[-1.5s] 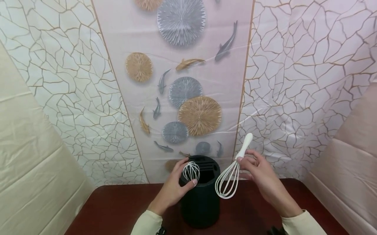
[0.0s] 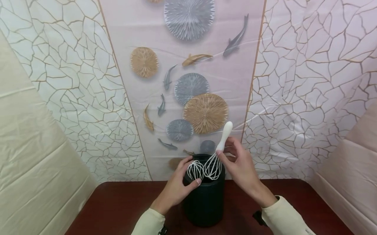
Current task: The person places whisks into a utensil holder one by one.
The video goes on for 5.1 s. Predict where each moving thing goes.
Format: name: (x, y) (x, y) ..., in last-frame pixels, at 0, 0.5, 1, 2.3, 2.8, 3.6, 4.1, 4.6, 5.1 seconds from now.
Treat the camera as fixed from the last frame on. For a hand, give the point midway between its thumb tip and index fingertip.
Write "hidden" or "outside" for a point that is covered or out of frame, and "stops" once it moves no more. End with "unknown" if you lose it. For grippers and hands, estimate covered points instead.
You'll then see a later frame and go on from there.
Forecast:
white whisk: (217, 153) (213, 158) (215, 155) (237, 175) (244, 207) (244, 216) (244, 210) (244, 207) (244, 192)
right hand: (221, 146) (216, 152) (220, 148) (243, 159) (245, 195) (245, 201) (248, 208) (250, 208) (248, 193)

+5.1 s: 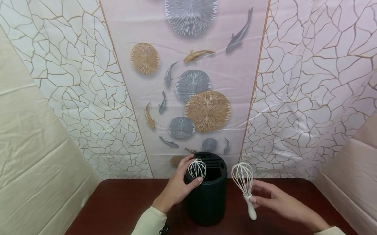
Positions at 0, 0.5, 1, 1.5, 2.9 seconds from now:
white whisk: (246, 191) (240, 168) (230, 152) (215, 157) (213, 174)
right hand: (250, 193) (240, 168) (231, 146) (216, 153) (217, 166)

